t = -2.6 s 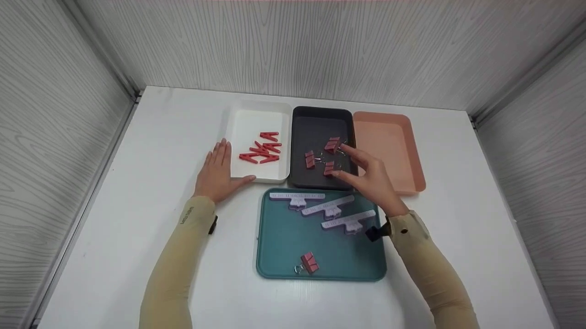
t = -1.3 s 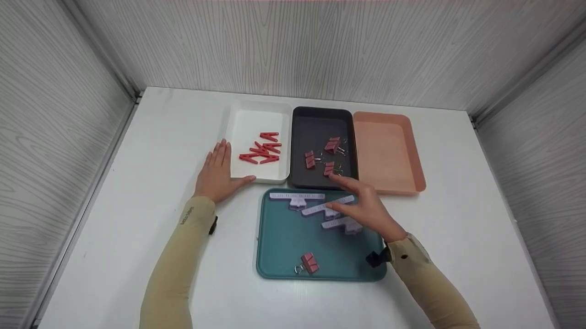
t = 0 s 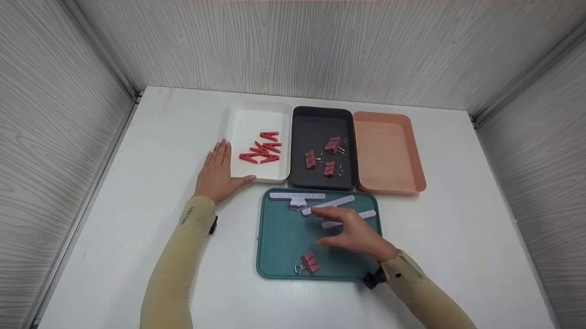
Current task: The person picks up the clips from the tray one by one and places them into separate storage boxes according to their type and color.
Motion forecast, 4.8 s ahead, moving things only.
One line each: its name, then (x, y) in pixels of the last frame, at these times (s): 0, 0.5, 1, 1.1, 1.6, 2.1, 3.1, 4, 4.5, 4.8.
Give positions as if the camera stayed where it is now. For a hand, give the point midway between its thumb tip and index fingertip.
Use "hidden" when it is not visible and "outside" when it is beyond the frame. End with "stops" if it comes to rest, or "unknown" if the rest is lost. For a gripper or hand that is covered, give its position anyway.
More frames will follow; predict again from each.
red binder clip: (309, 262) (309, 262) (309, 262) (309, 262) (308, 254) (308, 256) (309, 245) (321, 215) (328, 199) (329, 188)
right hand: (309, 222) (302, 240) (300, 254) (300, 254) (299, 250) (300, 253) (302, 239) (315, 209) (322, 194) (324, 184)

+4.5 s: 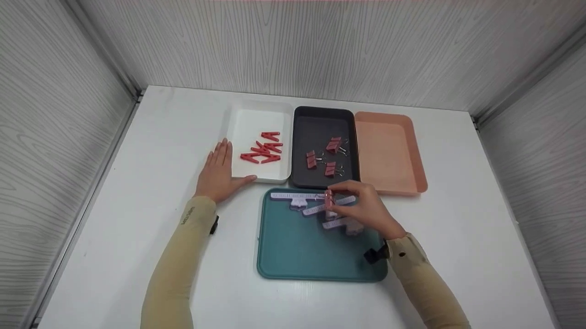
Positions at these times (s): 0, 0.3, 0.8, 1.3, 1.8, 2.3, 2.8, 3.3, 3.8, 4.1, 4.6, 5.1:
red binder clip: (329, 199) (330, 189) (333, 169) (335, 155) (331, 143) (323, 135) (320, 142) (307, 145) stops
right hand: (324, 194) (326, 184) (329, 164) (332, 149) (329, 139) (320, 130) (318, 125) (321, 125) (327, 131) (332, 136) (341, 144) (348, 154)

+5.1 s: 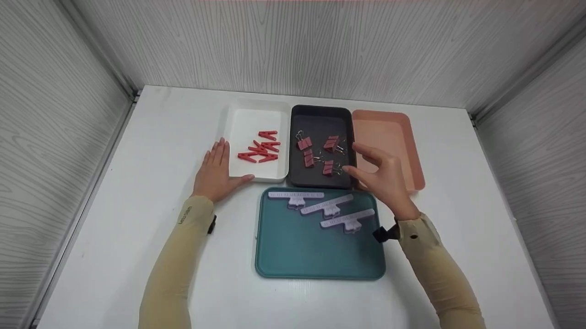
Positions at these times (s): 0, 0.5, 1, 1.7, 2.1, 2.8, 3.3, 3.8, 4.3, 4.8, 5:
right hand: (345, 152) (351, 170) (355, 186) (351, 207) (348, 215) (342, 218) (346, 219) (347, 219) (351, 213) (354, 209) (356, 207)

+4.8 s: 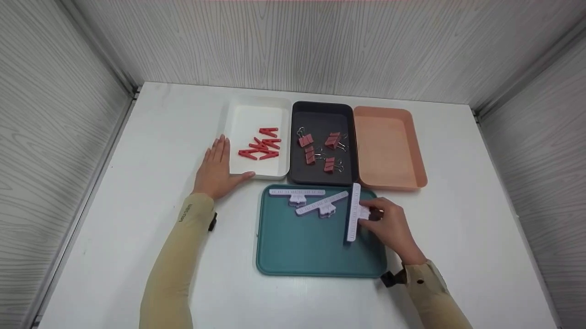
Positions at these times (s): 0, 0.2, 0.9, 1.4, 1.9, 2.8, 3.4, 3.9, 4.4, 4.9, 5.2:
long lavender bag clip: (356, 212) (358, 211) (378, 188) (388, 167) (386, 154) (371, 145) (368, 150) stops
right hand: (355, 206) (357, 205) (378, 184) (388, 162) (385, 150) (372, 140) (372, 135) (373, 138) (369, 149) (356, 166) (345, 177)

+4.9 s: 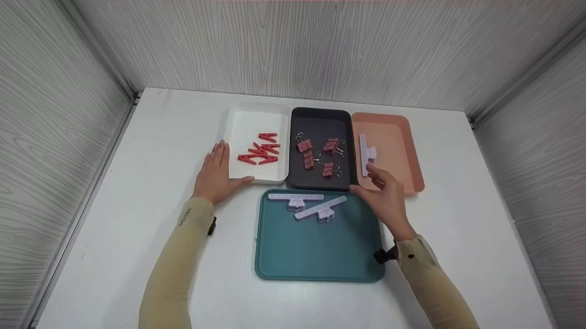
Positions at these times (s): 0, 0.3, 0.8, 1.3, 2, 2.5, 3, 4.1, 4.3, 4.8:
long lavender bag clip: (321, 208) (321, 208) (321, 208) (322, 208) (328, 209) (335, 209) (338, 215) (346, 217) (348, 215) (364, 199)
right hand: (354, 171) (344, 181) (328, 200) (321, 206) (325, 208) (335, 210) (338, 214) (347, 211) (350, 209) (365, 193)

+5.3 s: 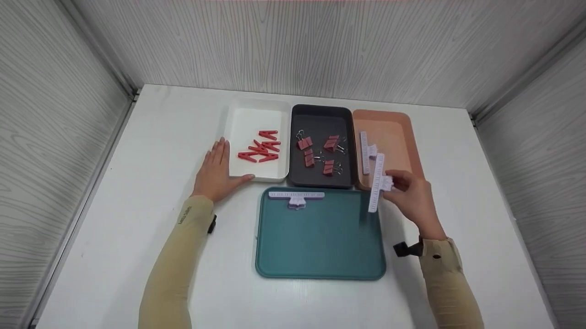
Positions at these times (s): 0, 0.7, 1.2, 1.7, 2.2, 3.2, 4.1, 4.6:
long lavender bag clip: (379, 183) (396, 157) (390, 150) (386, 154) stops
right hand: (379, 176) (398, 152) (390, 146) (390, 140) (390, 134) (368, 135) (330, 159) (309, 176)

